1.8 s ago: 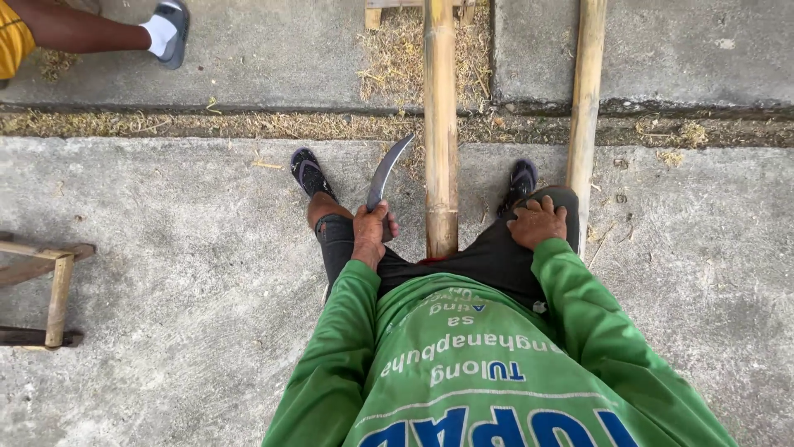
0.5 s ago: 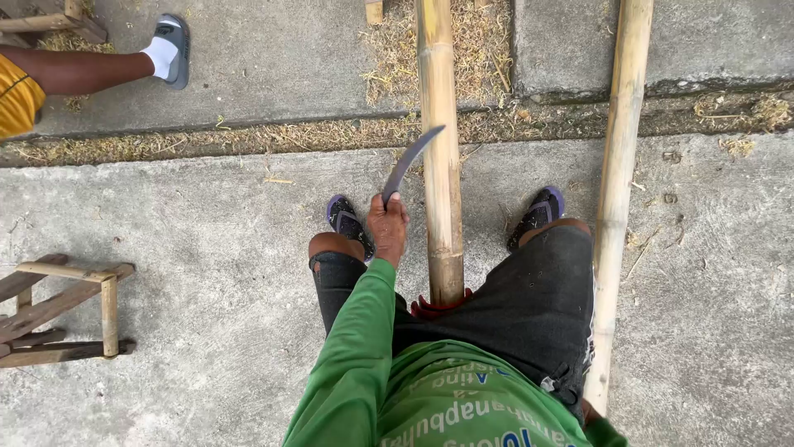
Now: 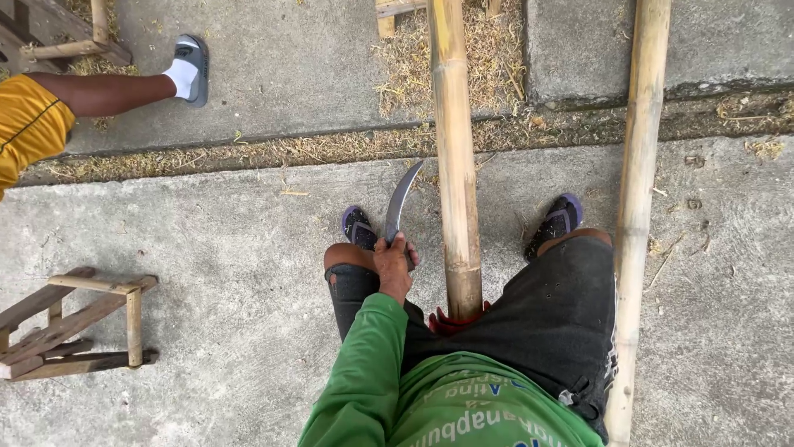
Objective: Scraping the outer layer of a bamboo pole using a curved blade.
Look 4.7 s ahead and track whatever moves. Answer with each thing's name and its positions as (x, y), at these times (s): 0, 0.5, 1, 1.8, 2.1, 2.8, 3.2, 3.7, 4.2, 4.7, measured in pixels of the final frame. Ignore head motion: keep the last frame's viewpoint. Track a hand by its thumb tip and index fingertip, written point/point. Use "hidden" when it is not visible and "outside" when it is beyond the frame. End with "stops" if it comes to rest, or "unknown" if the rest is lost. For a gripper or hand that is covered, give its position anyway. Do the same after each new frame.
curved blade: (396, 209) (405, 208) (412, 228) (409, 237) (404, 229) (418, 263) (422, 254) (403, 218) (435, 224) (448, 226)
bamboo pole: (454, 151) (454, 151) (454, 151) (454, 151) (454, 151) (447, 173) (444, 164) (468, 176) (476, 150) (483, 164)
left hand: (403, 236)/(400, 241) (409, 233)/(408, 237) (415, 241)/(416, 246) (414, 245)/(414, 248) (409, 248)/(409, 251) (423, 281)/(424, 283) (428, 275)/(430, 279) (412, 248)/(413, 249) (434, 252)/(432, 259) (443, 252)/(440, 259)

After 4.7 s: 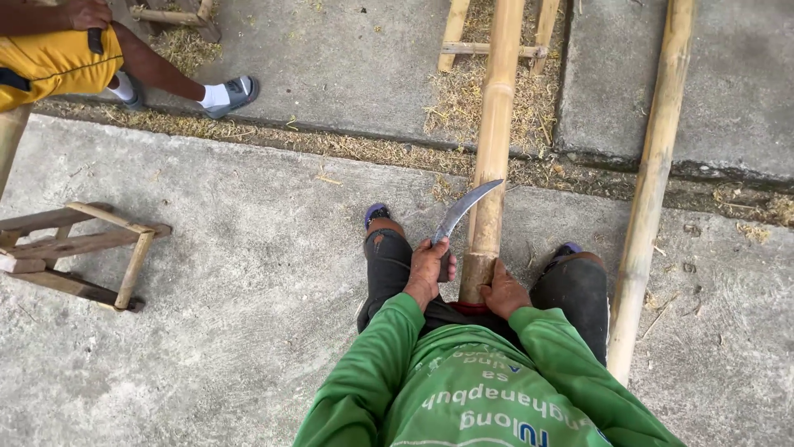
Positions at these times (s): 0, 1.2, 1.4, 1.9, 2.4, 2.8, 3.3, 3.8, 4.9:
curved blade: (454, 215) (461, 222) (468, 209) (469, 204) (471, 171) (472, 185) (469, 219) (463, 232) (463, 189)
left hand: (445, 235)/(442, 242) (452, 237)/(451, 243) (455, 229)/(451, 237) (452, 211)/(443, 219) (459, 177)/(450, 183) (460, 192)/(448, 197) (456, 230)/(445, 236) (453, 236)/(441, 237) (455, 193)/(443, 201)
right hand: (480, 284)/(502, 255) (485, 273)/(506, 249) (485, 270)/(506, 246) (502, 210)/(505, 197) (506, 168)/(516, 174) (507, 182)/(517, 189) (505, 222)/(514, 231) (494, 232)/(500, 229) (494, 192)/(502, 194)

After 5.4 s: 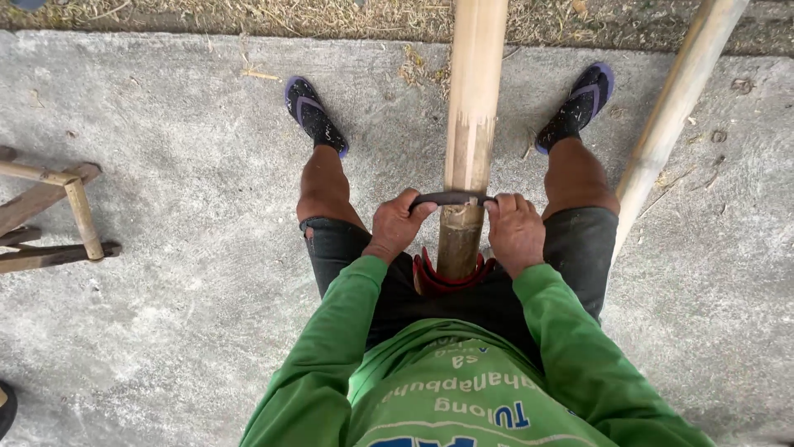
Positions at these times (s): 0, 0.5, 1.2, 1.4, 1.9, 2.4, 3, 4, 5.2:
curved blade: (444, 197) (456, 89) (446, 204) (451, 156) (455, 133) (451, 205) (447, 193) (448, 103) (446, 148)
left hand: (435, 200)/(418, 201) (440, 107)/(424, 110) (434, 215)/(417, 212) (436, 171)/(420, 171) (440, 149)/(423, 148) (438, 213)/(421, 210) (433, 200)/(418, 196) (432, 120)/(417, 120) (432, 156)/(423, 155)
right hand: (489, 198)/(500, 195) (501, 91)/(515, 87) (487, 215)/(496, 210) (494, 161)/(503, 157) (499, 132)/(508, 126) (492, 204)/(500, 200) (491, 195)/(499, 193) (497, 102)/(507, 99) (495, 151)/(507, 150)

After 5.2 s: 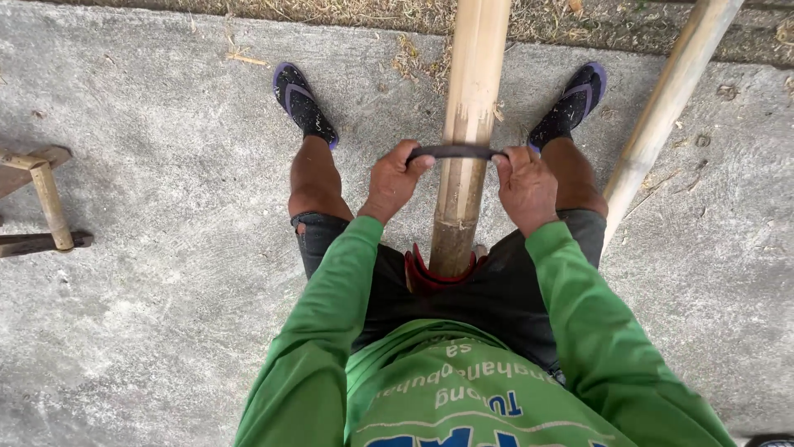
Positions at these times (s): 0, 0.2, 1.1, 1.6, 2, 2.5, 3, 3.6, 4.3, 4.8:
curved blade: (448, 150) (452, 98) (448, 140) (446, 190) (446, 204) (450, 170) (452, 141) (452, 108) (450, 130) (444, 187)
left hand: (434, 158)/(423, 157) (436, 112)/(426, 113) (434, 152)/(421, 151) (431, 196)/(419, 190) (430, 213)/(419, 206) (433, 178)/(423, 176) (436, 137)/(425, 134) (435, 122)/(427, 119) (433, 139)/(424, 135) (427, 196)/(419, 190)
right hand: (497, 155)/(508, 156) (502, 103)/(513, 107) (495, 147)/(507, 146) (489, 198)/(501, 197) (488, 215)/(497, 207) (496, 178)/(504, 175) (502, 142)/(510, 139) (502, 124)/(513, 120) (499, 136)/(508, 131) (486, 200)/(496, 195)

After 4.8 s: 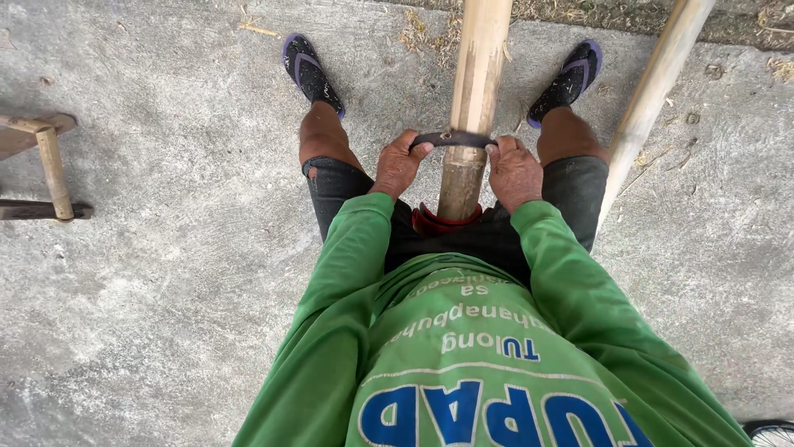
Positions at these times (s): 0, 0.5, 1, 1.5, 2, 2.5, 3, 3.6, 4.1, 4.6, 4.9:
curved blade: (448, 139) (460, 74) (456, 119) (461, 134) (478, 55) (471, 110) (455, 158) (469, 49) (464, 80) (466, 70) (458, 117)
left hand: (431, 149)/(422, 144) (442, 88)/(429, 89) (438, 126)/(425, 124) (447, 143)/(436, 140) (461, 69)/(446, 67) (451, 128)/(439, 123) (441, 169)/(428, 163) (452, 67)/(438, 67) (449, 93)/(434, 90) (446, 87)/(433, 85) (444, 121)/(430, 119)
right hand: (489, 150)/(499, 146) (506, 83)/(515, 79) (495, 129)/(504, 122) (500, 141)/(508, 134) (515, 49)/(519, 50) (505, 109)/(509, 106) (492, 156)/(496, 153) (510, 52)/(515, 54) (504, 85)/(508, 85) (506, 65)/(510, 64) (498, 110)/(503, 107)

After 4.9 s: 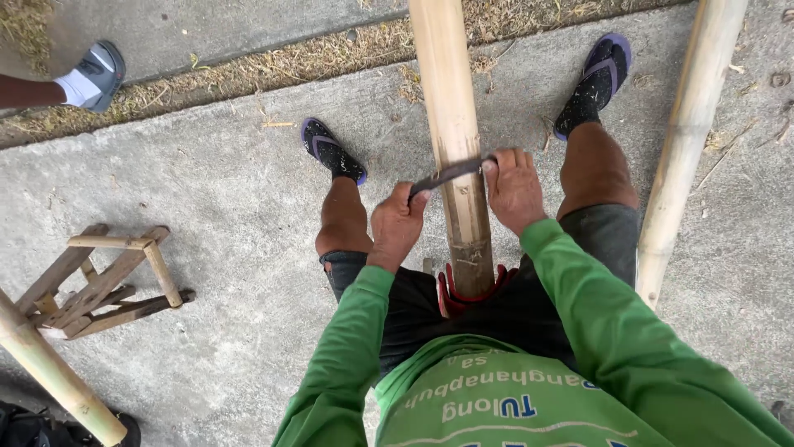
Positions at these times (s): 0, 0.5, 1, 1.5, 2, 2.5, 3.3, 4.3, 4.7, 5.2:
curved blade: (444, 175) (436, 130) (440, 133) (455, 164) (445, 152) (436, 128) (436, 119) (447, 206) (433, 117) (444, 194)
left hand: (429, 185)/(415, 184) (424, 151)/(410, 152) (425, 158)/(412, 157) (437, 180)/(423, 181) (428, 171)/(415, 171) (421, 153)/(407, 155) (419, 146)/(405, 145) (431, 225)/(417, 220) (415, 141)/(402, 140) (428, 208)/(413, 207)
right hand: (486, 157)/(494, 151) (482, 113)/(490, 107) (485, 125)/(494, 115) (495, 144)/(502, 138) (484, 137)/(493, 127) (479, 119)/(490, 112) (478, 108)/(489, 97) (486, 201)/(495, 191) (478, 107)/(487, 101) (487, 189)/(498, 181)

